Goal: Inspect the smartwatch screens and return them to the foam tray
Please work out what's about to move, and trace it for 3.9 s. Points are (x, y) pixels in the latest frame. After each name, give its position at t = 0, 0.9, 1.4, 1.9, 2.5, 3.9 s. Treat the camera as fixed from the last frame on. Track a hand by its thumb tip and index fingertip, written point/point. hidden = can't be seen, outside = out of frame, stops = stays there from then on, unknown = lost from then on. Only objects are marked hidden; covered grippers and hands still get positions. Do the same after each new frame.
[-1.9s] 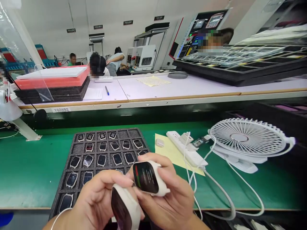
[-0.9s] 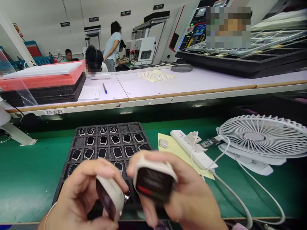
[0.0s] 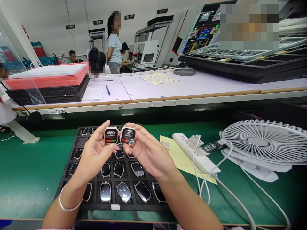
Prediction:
right hand: (134, 130)/(126, 126) (129, 145)/(124, 128) (129, 145)/(124, 126) (130, 145)/(124, 125) (128, 140)/(124, 130) (127, 140)/(124, 132)

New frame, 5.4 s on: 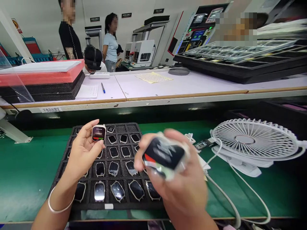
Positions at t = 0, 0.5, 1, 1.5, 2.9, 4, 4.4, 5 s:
white-cased smartwatch: (164, 157) (119, 130) (120, 130) (121, 130) (118, 133) (119, 135) stops
right hand: (154, 165)/(152, 135) (122, 124)/(116, 121) (123, 125)/(117, 124) (124, 124)/(119, 119) (120, 139)/(117, 125) (119, 135)/(116, 127) (118, 136)/(116, 127) (118, 140)/(115, 127)

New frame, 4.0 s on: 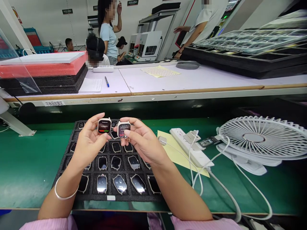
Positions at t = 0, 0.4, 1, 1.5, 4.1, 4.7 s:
white-cased smartwatch: (124, 129) (124, 129) (123, 130) (123, 131) (155, 210) (125, 120)
right hand: (123, 130)/(120, 121) (123, 130)/(120, 121) (122, 134)/(119, 122) (122, 131)/(119, 123) (158, 224)/(140, 192) (128, 118)/(123, 117)

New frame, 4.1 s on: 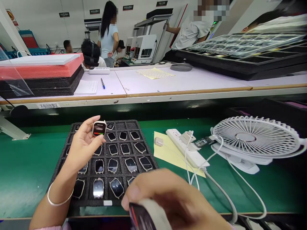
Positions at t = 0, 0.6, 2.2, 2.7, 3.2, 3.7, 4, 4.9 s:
white-cased smartwatch: (148, 217) (121, 122) hidden hidden (146, 121) (115, 127) stops
right hand: outside/(133, 198) (123, 120)/(118, 119) unknown

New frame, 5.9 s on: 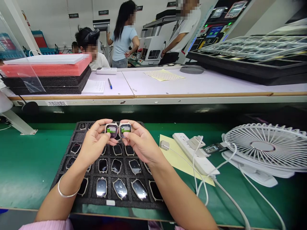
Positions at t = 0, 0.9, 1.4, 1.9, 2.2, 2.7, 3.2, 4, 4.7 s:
white-cased smartwatch: (111, 130) (109, 129) (99, 86) (94, 36) (95, 22) outside (100, 92) (106, 134) (96, 135)
white-cased smartwatch: (125, 130) (124, 131) (123, 84) (123, 28) (130, 10) hidden (121, 91) (118, 135) (133, 134)
left hand: (113, 133)/(111, 122) (109, 132)/(109, 119) (103, 99)/(98, 68) (99, 60)/outside (103, 48)/outside unknown
right hand: (122, 133)/(121, 123) (125, 128)/(120, 122) (129, 73)/(120, 69) (124, 52)/(120, 6) (129, 37)/outside unknown

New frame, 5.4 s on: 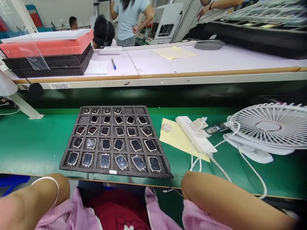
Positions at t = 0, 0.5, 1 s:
white-cased smartwatch: (103, 125) (106, 131) (119, 122)
white-cased smartwatch: (128, 125) (124, 131) (134, 125)

